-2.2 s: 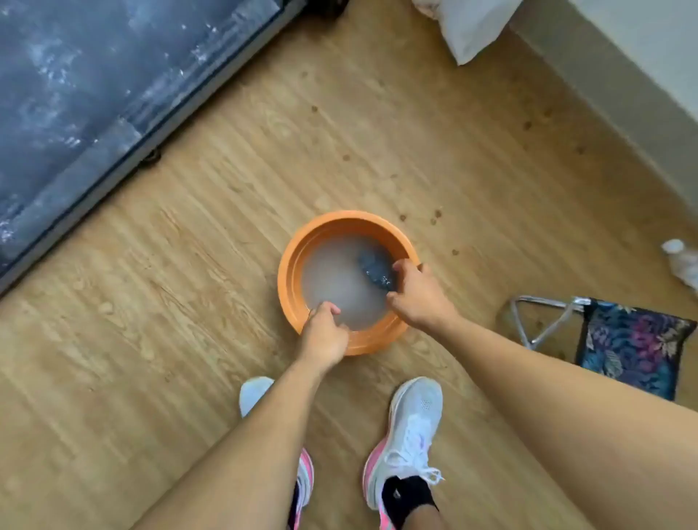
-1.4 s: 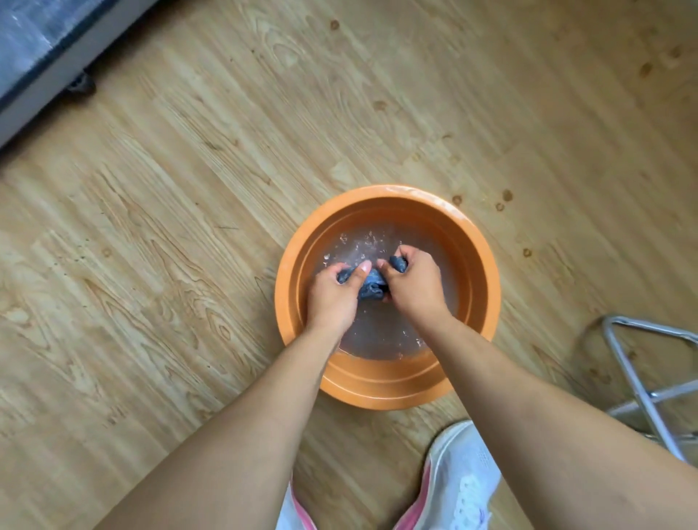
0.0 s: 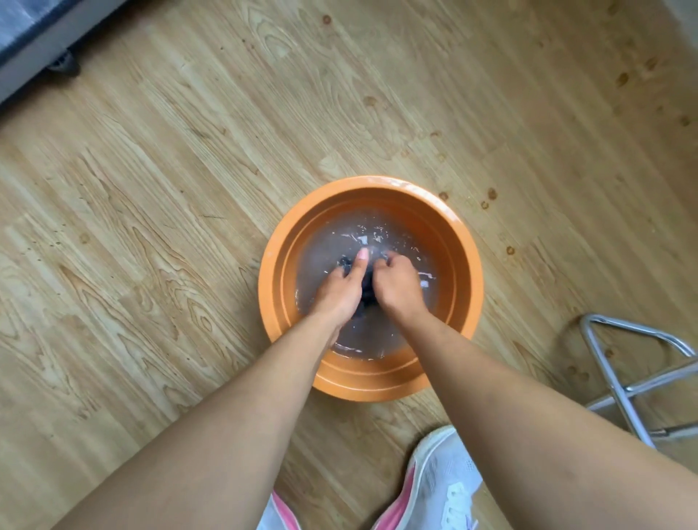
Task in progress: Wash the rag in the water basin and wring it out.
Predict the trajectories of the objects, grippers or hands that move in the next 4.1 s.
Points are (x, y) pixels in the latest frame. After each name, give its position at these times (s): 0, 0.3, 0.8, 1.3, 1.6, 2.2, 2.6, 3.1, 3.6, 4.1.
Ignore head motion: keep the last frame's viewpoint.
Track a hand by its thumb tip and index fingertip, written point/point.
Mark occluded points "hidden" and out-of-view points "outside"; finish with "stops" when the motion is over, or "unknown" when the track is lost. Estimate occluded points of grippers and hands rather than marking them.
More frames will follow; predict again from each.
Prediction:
blue-grey striped rag: (365, 280) (350, 270) (364, 282) (366, 283) (367, 282) (382, 288) (397, 279) (394, 262) (400, 268) (406, 273)
left hand: (359, 245)/(355, 267) (332, 249)/(332, 254) (333, 270)/(311, 262) (348, 265)/(357, 275) (337, 280)/(316, 270) (359, 252)/(365, 276) (388, 270)/(393, 255) (371, 357)/(421, 281) (299, 279)/(314, 262) (292, 279)/(304, 261)
right hand: (378, 266)/(372, 273) (346, 253)/(350, 270) (381, 242)/(392, 273) (355, 246)/(361, 254) (374, 251)/(381, 279) (379, 249)/(386, 262) (392, 260)/(368, 262) (373, 234)/(384, 249) (368, 219)/(379, 252) (384, 263)/(399, 307)

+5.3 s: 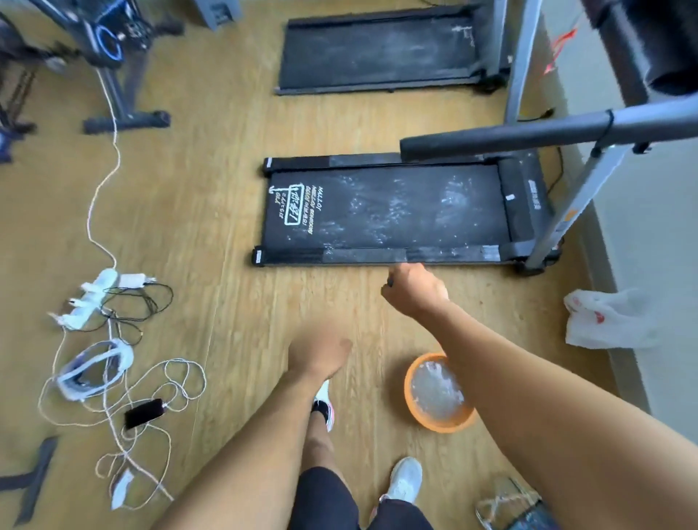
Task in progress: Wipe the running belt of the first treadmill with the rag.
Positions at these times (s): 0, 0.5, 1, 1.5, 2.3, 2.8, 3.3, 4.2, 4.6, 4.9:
blue-grey striped rag: (390, 281) (300, 136) (362, 62) (475, 20) (451, 145) (471, 152) (489, 161) (479, 160) (485, 161) (489, 154)
left hand: (345, 338)/(337, 340) (270, 183)/(265, 187) (335, 32)/(332, 35) (400, 47)/(397, 52) (453, 142)/(454, 144) (478, 145)/(477, 149) (487, 156)/(486, 161) (478, 156)/(483, 153) (484, 153)/(485, 151) (493, 144)/(492, 147)
right hand: (394, 286)/(394, 285) (301, 140)/(302, 145) (362, 62)/(364, 70) (470, 21)/(470, 30) (457, 142)/(454, 145) (469, 158)/(473, 159) (498, 159)/(496, 161) (481, 167)/(487, 167) (486, 169)/(489, 168) (493, 160)/(494, 162)

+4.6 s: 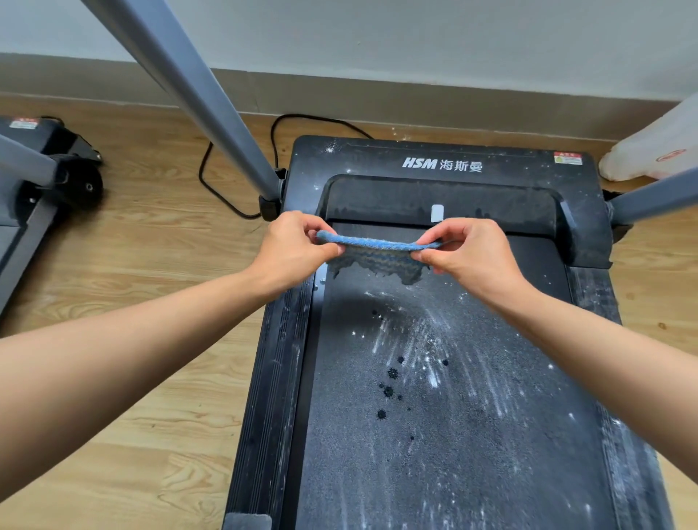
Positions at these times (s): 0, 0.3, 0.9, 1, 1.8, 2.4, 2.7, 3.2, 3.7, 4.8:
blue-grey striped rag: (377, 254) (382, 236) (361, 255) (369, 253) (339, 247) (341, 244) (348, 321) (340, 293) (367, 243) (411, 301)
left hand: (340, 249)/(338, 245) (336, 216)/(349, 222) (348, 209)/(364, 231) (359, 221)/(365, 231) (296, 284)/(291, 268) (293, 324)/(285, 291) (292, 325)/(285, 291) (292, 326)/(285, 290) (292, 327)/(286, 291) (305, 321)/(284, 288)
right hand: (416, 255)/(420, 248) (427, 227)/(437, 229) (393, 205)/(378, 209) (399, 210)/(401, 209) (347, 259)/(344, 253) (339, 261)/(337, 231) (343, 368)/(342, 312) (331, 354)/(334, 285) (339, 283)/(363, 232) (387, 352)/(406, 293)

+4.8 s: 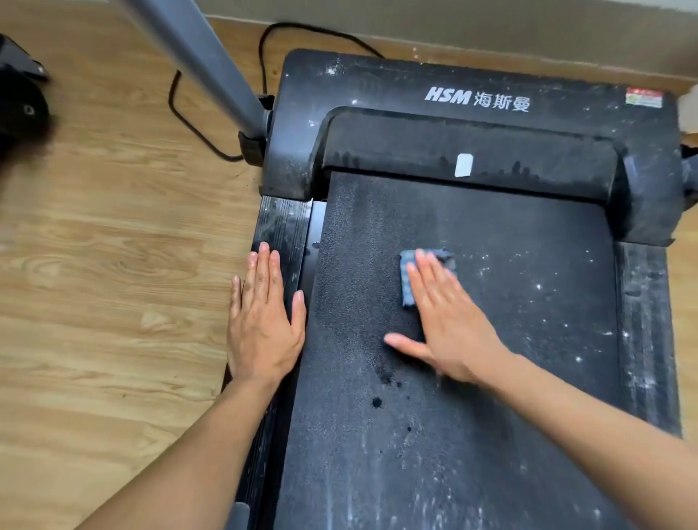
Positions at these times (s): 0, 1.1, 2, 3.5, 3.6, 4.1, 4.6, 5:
blue-grey striped rag: (421, 275) (479, 356) (553, 224) (574, 340) (585, 342) (608, 222) (571, 211) (488, 208)
left hand: (292, 293)/(268, 253) (308, 306)/(299, 263) (324, 304)/(299, 260) (321, 301)/(299, 262) stops
right hand: (388, 335)/(415, 265) (451, 426)/(472, 347) (493, 253)/(547, 206) (584, 346)/(579, 311) (596, 351)/(596, 313) (612, 243)/(638, 237) (556, 228)/(589, 198) (422, 217)/(487, 184)

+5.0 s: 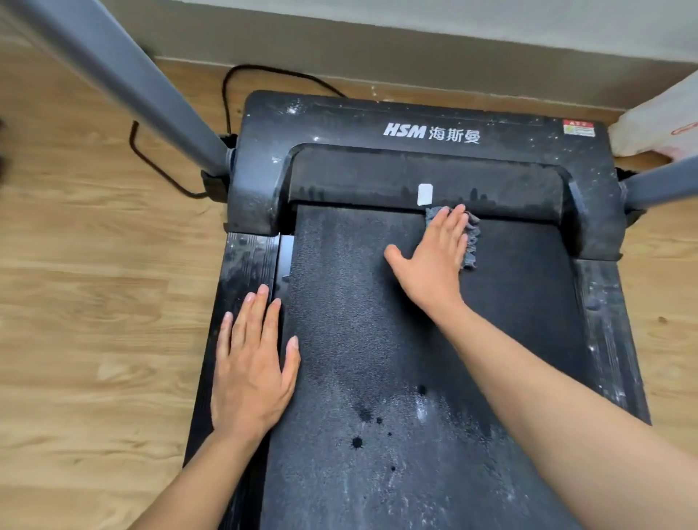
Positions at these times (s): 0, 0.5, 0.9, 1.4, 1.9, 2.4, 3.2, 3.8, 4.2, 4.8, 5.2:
blue-grey striped rag: (454, 234) (326, 225) (515, 247) (396, 253) (484, 280) (389, 292) (565, 382) (313, 380) (558, 400) (568, 396) (507, 469)
left hand: (289, 338)/(269, 302) (301, 345)/(274, 300) (293, 351)/(270, 300) (286, 350)/(267, 301) (276, 348)/(265, 301) (255, 354)/(259, 295) (274, 356)/(265, 300) (236, 351)/(257, 318) (387, 397)/(400, 349) (425, 400)/(428, 351) (472, 445)/(489, 399)
right hand: (391, 246)/(450, 211) (294, 279)/(302, 220) (466, 274)/(498, 225) (333, 278)/(381, 232) (441, 313)/(473, 262) (333, 334)/(374, 277) (501, 387)/(555, 354) (293, 466)/(297, 382) (503, 442)/(537, 380) (554, 425)/(570, 410) (541, 469)/(541, 465)

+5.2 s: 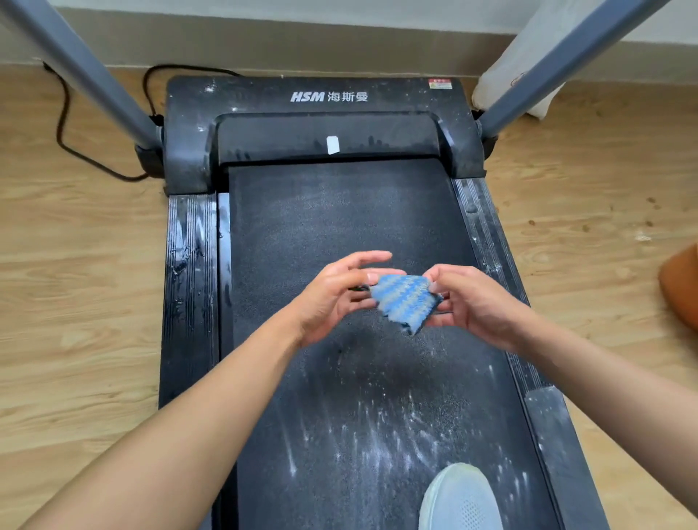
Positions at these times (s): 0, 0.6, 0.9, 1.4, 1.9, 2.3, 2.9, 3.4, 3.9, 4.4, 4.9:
blue-grey striped rag: (405, 299) (422, 272) (421, 284) (388, 287) (411, 276) (415, 242) (333, 257) (255, 278) (269, 307) (270, 337) (275, 385)
left hand: (376, 285)/(389, 262) (419, 283)/(430, 258) (390, 285)/(422, 265) (415, 234)/(433, 228) (407, 245)/(402, 270) (403, 231)/(391, 224) (318, 261)/(301, 249) (207, 312)/(207, 289) (204, 311)/(200, 279) (201, 305)/(198, 274) (189, 380)/(193, 343)
right hand: (425, 291)/(423, 287) (438, 278)/(427, 250) (444, 286)/(428, 256) (380, 290)/(390, 305) (412, 269)/(399, 258) (438, 233)/(428, 233) (342, 253)/(355, 225) (272, 295)/(261, 284) (222, 326)/(250, 284) (220, 373)/(239, 316) (238, 418)/(247, 365)

